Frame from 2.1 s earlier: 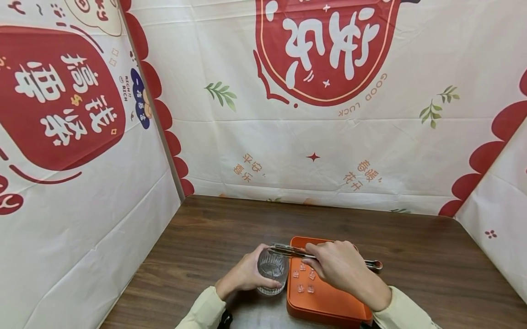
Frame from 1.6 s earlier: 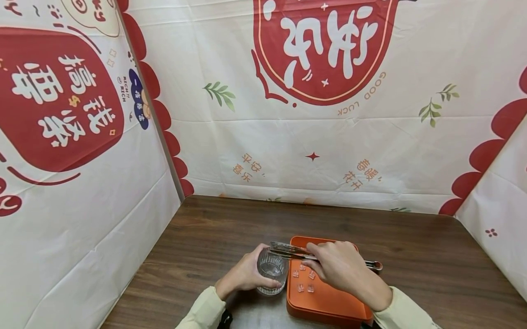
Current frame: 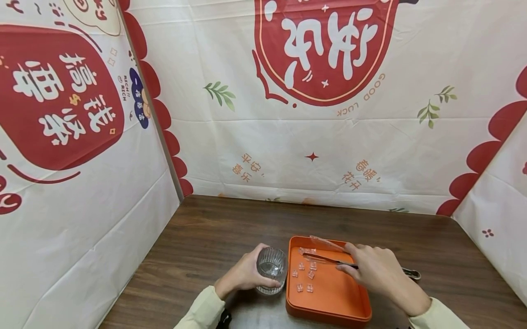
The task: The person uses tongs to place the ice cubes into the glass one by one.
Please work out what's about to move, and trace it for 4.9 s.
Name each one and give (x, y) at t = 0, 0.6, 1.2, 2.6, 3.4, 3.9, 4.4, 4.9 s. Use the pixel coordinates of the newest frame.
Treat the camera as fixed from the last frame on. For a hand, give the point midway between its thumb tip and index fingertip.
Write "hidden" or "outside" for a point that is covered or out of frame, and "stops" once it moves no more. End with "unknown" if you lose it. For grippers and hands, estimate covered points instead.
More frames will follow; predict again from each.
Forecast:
right hand: (350, 262) (350, 269) (350, 271) (349, 274) (353, 275) stops

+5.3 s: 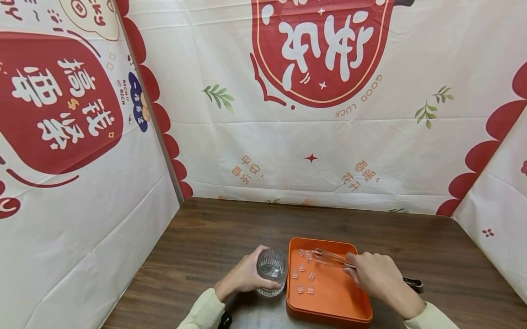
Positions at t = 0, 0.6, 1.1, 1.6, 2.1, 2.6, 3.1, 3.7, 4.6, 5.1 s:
metal tongs: (357, 267) (357, 263) (353, 261) (345, 257) (338, 255) (329, 255) (321, 256) (316, 258) (318, 258) (326, 260)
clear ice cube: (319, 255) (315, 249) (310, 246) (301, 244) (294, 242) (284, 244) (278, 246) (275, 250) (273, 268) hidden
right hand: (357, 271) (355, 268) (352, 264) (344, 261) (337, 259) (327, 261) (319, 263) (315, 264) (318, 265) (325, 265)

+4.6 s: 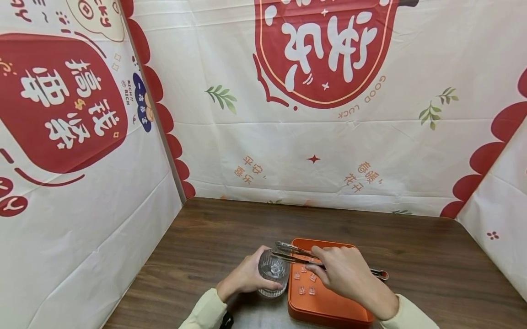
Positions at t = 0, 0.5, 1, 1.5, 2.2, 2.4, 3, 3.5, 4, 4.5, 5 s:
metal tongs: (320, 260) (329, 261) (341, 262) (347, 267) (352, 275) (352, 277) (353, 278) stops
right hand: (320, 266) (328, 266) (338, 267) (342, 270) (350, 278) (350, 281) (352, 285) stops

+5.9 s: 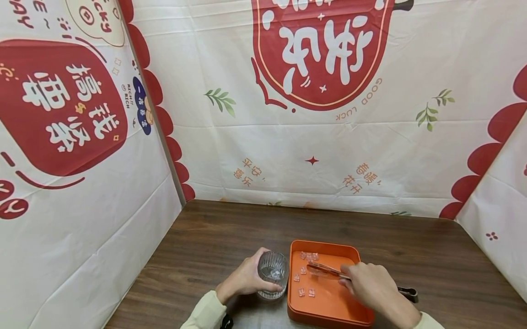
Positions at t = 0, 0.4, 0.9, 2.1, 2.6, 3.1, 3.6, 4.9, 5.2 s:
metal tongs: (352, 279) (354, 276) (355, 273) (352, 266) (348, 263) (343, 261) (332, 259) (317, 265) (319, 265)
clear ice cube: (313, 268) (312, 263) (312, 260) (308, 251) (304, 249) (300, 247) (290, 247) (277, 256) (275, 273)
right hand: (352, 283) (354, 281) (354, 277) (351, 269) (347, 267) (342, 264) (332, 264) (316, 270) (315, 266)

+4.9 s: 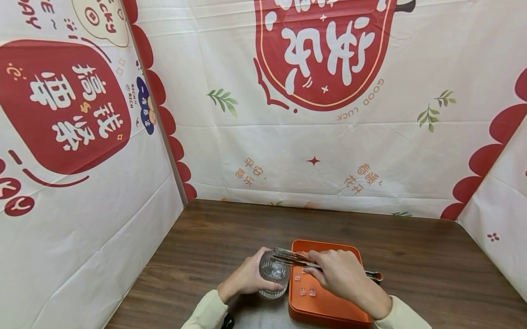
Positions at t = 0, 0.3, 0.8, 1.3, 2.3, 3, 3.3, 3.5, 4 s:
metal tongs: (318, 264) (320, 264) (329, 264) (340, 265) (342, 271) (342, 274) stops
clear ice cube: (278, 255) (276, 272) hidden hidden hidden hidden hidden hidden hidden
right hand: (317, 269) (316, 265) (324, 267) (335, 269) (339, 276) (339, 280) stops

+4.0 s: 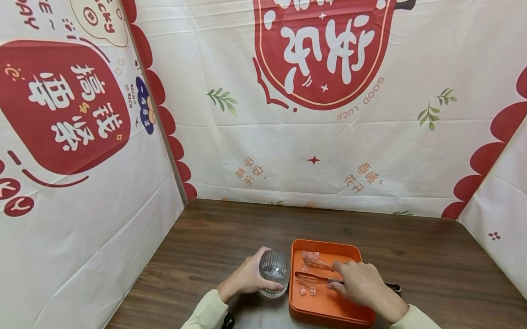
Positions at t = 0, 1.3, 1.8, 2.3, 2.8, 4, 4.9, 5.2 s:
metal tongs: (340, 276) (339, 273) (339, 273) (340, 274) (343, 271) (345, 262) (329, 263) (326, 264)
clear ice cube: (305, 270) (305, 270) (305, 268) (306, 267) (306, 262) (303, 249) (286, 250) (283, 252)
right hand: (340, 281) (340, 277) (340, 277) (340, 277) (344, 276) (344, 267) (329, 268) (325, 269)

